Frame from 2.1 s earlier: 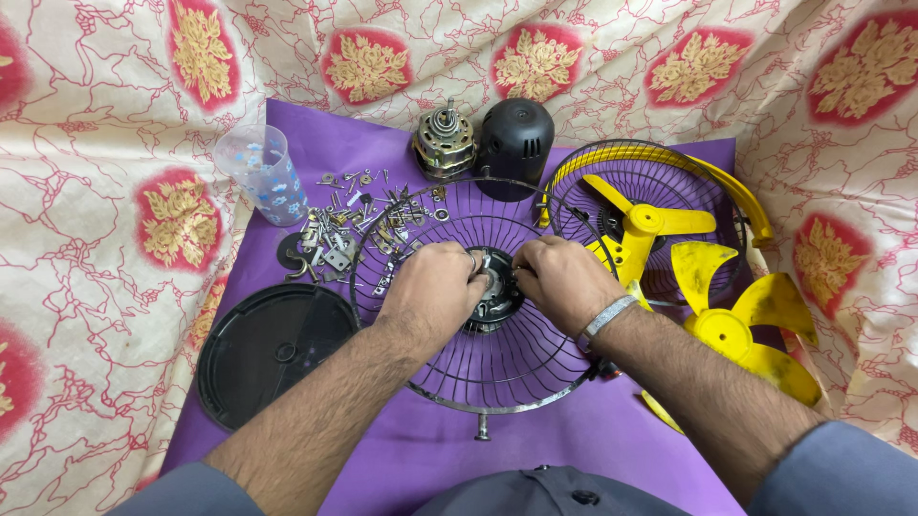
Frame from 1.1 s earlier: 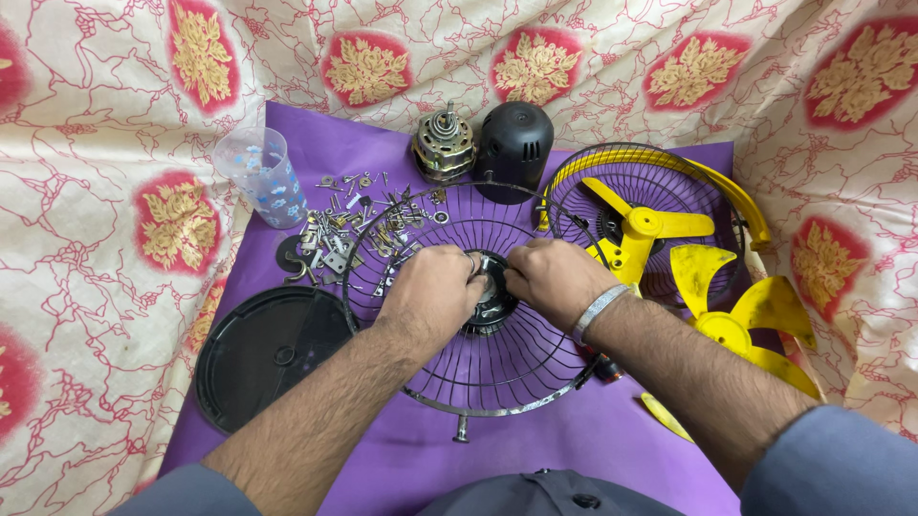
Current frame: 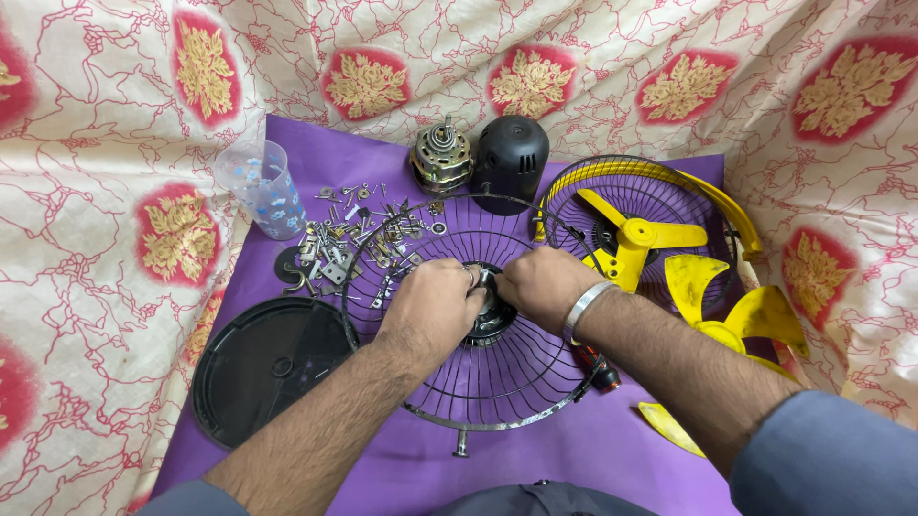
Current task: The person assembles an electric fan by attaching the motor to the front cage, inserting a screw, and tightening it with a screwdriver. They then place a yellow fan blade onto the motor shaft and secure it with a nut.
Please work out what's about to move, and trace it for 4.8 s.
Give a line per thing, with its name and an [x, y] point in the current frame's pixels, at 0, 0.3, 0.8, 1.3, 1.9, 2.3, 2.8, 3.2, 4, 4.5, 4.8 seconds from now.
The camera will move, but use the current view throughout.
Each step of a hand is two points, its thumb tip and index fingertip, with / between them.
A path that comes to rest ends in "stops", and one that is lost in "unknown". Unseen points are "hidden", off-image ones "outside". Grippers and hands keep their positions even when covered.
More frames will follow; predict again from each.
red and black screwdriver: [594, 367] [594, 367] [594, 367] [580, 332] [643, 284] [659, 171] [554, 218] [553, 215] [556, 192] [545, 202] [544, 202]
right hand: [507, 299]/[517, 291] [506, 287]/[526, 281] [563, 228]/[585, 249] [588, 381]/[606, 344] [666, 270]/[666, 275] [699, 120]/[712, 117] [561, 172]/[594, 145] [563, 170]/[596, 139] [546, 172]/[573, 99] [524, 180]/[565, 127] [528, 173]/[570, 128]

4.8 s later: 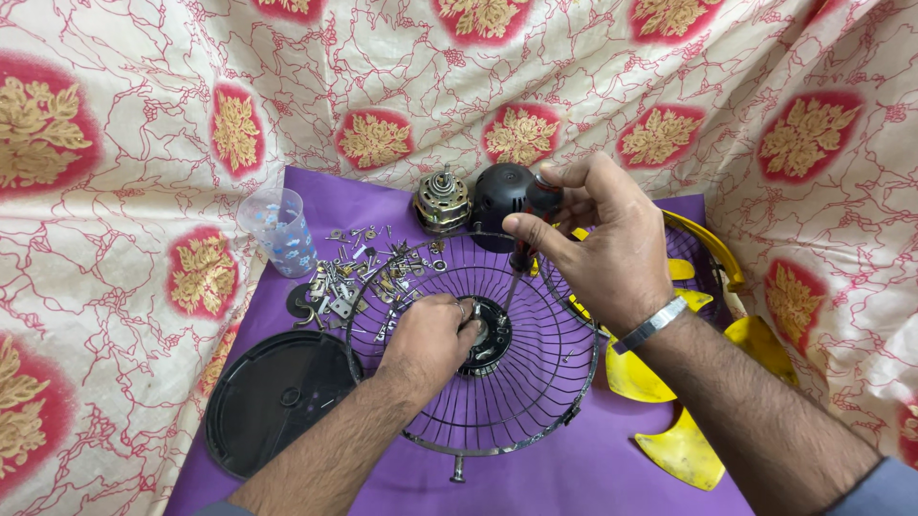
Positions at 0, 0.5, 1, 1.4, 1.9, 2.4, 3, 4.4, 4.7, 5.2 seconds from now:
right hand: [517, 221]/[552, 182] [517, 227]/[556, 194] [523, 238]/[555, 197] [513, 238]/[551, 208] [512, 239]/[540, 196] [512, 242]/[549, 203] [517, 231]/[549, 188] [509, 236]/[546, 200] [520, 234]/[562, 206] [512, 236]/[548, 204]

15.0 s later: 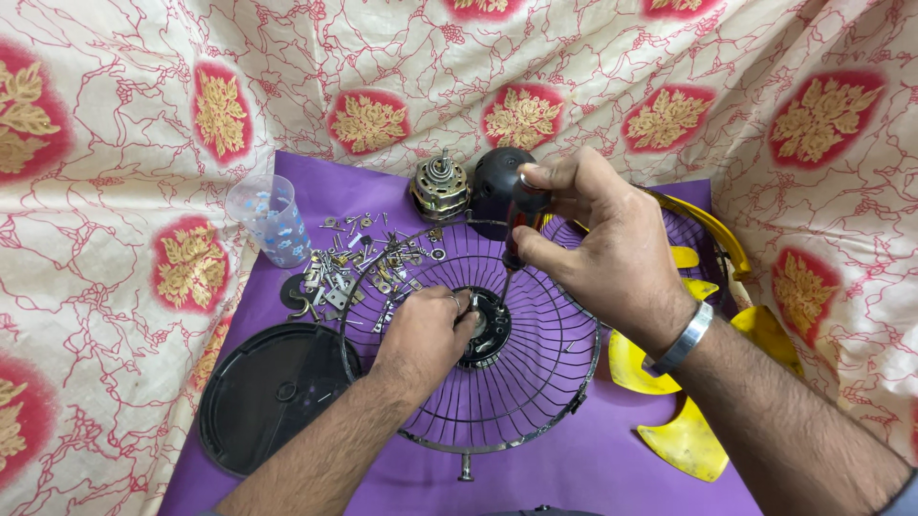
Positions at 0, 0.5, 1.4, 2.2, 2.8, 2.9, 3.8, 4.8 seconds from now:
right hand: [512, 232]/[548, 192] [517, 230]/[558, 186] [508, 239]/[547, 193] [513, 230]/[556, 193] [512, 243]/[544, 188] [510, 236]/[554, 191] [513, 233]/[557, 192] [529, 238]/[572, 196]

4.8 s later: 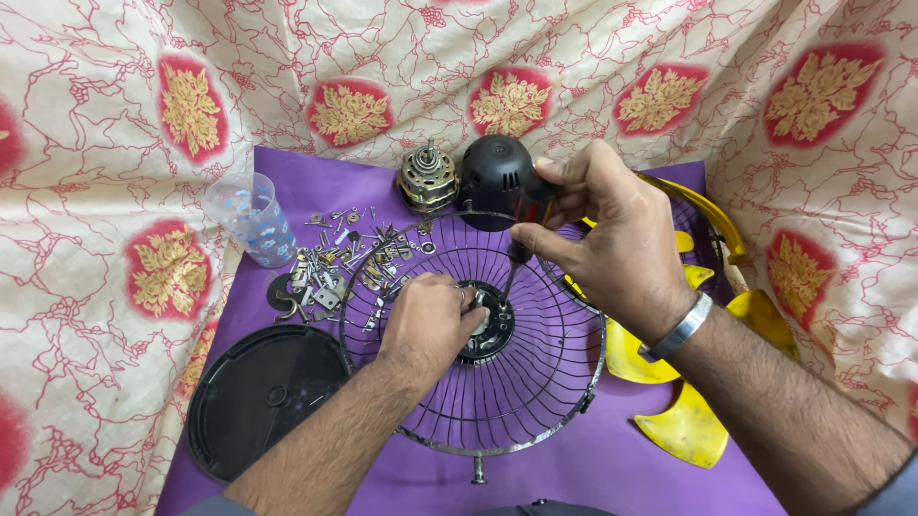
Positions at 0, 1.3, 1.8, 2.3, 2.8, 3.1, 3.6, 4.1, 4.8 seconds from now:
red and black screwdriver: [525, 236] [529, 246] [541, 247] [545, 253] [549, 251] [549, 248] [551, 250] [556, 250] [545, 246]
right hand: [521, 231]/[564, 188] [523, 244]/[560, 199] [541, 247]/[572, 196] [536, 240]/[584, 201] [552, 245]/[595, 208] [556, 252]/[602, 195] [550, 251]/[595, 191] [555, 254]/[606, 197] [541, 254]/[582, 194]

